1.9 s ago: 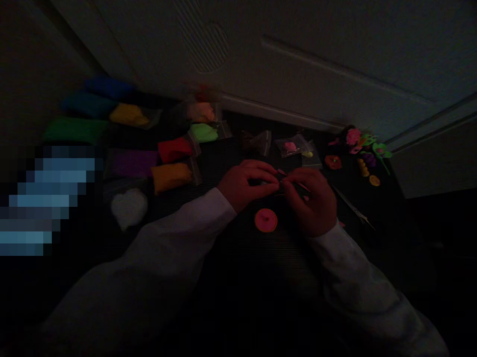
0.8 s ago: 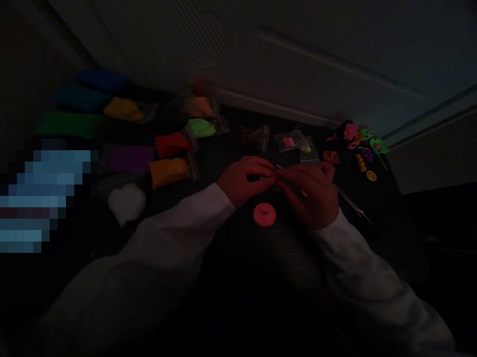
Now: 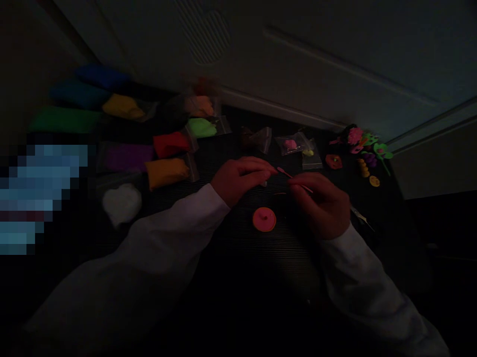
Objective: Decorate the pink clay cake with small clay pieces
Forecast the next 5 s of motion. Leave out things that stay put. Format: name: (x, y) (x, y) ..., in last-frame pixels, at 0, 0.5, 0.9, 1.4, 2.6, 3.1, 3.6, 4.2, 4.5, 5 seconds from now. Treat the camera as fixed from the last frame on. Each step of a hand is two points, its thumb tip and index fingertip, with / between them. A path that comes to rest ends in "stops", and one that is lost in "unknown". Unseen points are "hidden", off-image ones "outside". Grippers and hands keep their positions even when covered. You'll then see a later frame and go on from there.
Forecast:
right hand: (294, 189)/(287, 185) (329, 187)/(321, 191) (331, 186)/(317, 190) (338, 180)/(323, 191) (324, 192)/(317, 190) (285, 206)/(282, 202) (275, 210)/(270, 204) (272, 216)/(264, 209) (271, 216)/(265, 209) (276, 212)/(268, 206)

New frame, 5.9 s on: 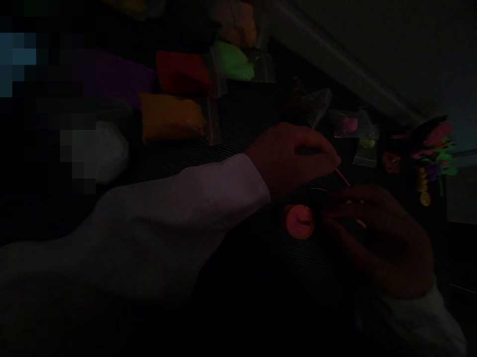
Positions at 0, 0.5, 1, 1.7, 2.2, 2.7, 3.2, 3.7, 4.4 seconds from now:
right hand: (326, 226)/(323, 216) (315, 225)/(313, 217) (315, 226)/(313, 215) (321, 226)/(319, 218) (317, 226)/(312, 218) (319, 214)/(318, 208) (313, 214)/(313, 207) stops

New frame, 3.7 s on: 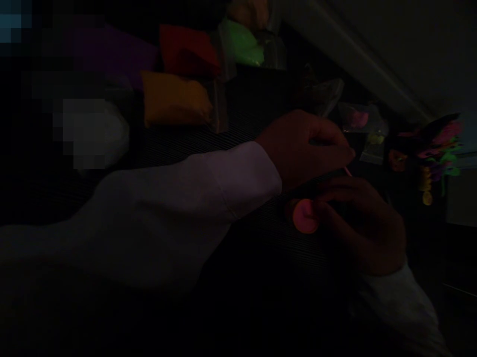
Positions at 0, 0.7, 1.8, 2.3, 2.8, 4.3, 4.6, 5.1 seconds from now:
right hand: (315, 209)/(315, 201) (317, 209)/(318, 200) (321, 220)/(322, 210) (327, 220)/(327, 210) (321, 221)/(318, 213) (325, 224)/(323, 214) (322, 213)/(322, 199) (315, 208)/(313, 199)

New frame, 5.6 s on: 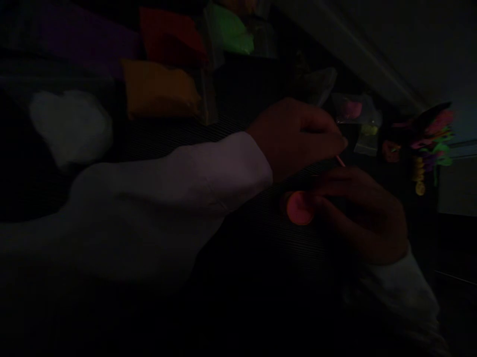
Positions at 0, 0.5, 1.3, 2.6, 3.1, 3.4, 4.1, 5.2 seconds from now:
small white clay lump: hidden hidden hidden hidden hidden hidden (308, 161) (339, 143)
left hand: (340, 141)/(343, 154) (342, 142)/(343, 150) (342, 139)/(343, 148) (341, 140)/(342, 148) (338, 141)/(342, 147) (336, 141)/(340, 147) (331, 147)/(328, 147) (338, 152)/(329, 146)
right hand: (311, 205)/(309, 196) (325, 206)/(315, 196) (333, 227)/(324, 212) (325, 221)/(314, 210) (326, 220)/(316, 209) (357, 209)/(356, 195) (324, 211)/(315, 208) (360, 157)/(350, 153)

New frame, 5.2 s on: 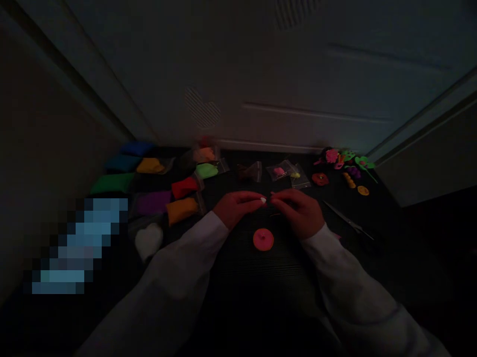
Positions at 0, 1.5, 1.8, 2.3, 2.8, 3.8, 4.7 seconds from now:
small white clay lump: (263, 199) (262, 213) stops
left hand: (265, 203)/(266, 199) (265, 206)/(266, 197) (266, 208)/(270, 203) (266, 205)/(269, 202) (262, 204)/(268, 201) (257, 193)/(256, 193) (257, 193)/(256, 195)
right hand: (274, 203)/(271, 201) (275, 202)/(275, 203) (269, 207)/(270, 208) (271, 202)/(270, 207) (277, 194)/(267, 199) (286, 197)/(275, 190) (281, 199)/(272, 194)

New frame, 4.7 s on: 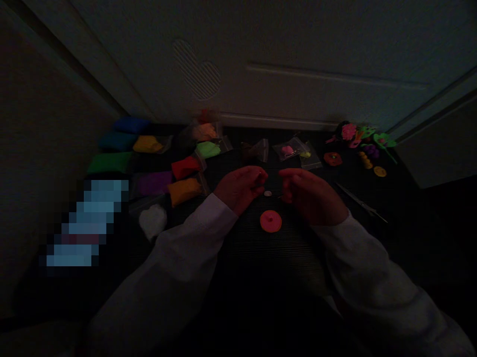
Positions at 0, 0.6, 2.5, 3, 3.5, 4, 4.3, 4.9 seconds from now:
flat pink sculpting knife: hidden (338, 214) hidden hidden hidden (333, 226) (338, 227) (331, 218)
left hand: (263, 171)/(262, 174) (273, 181)/(272, 182) (249, 164)/(260, 173) (254, 170)/(260, 178) (244, 164)/(256, 174) (253, 222)/(251, 196) (273, 246)/(258, 194) (277, 226)/(267, 185)
right hand: (290, 177)/(281, 173) (276, 190)/(266, 179) unknown

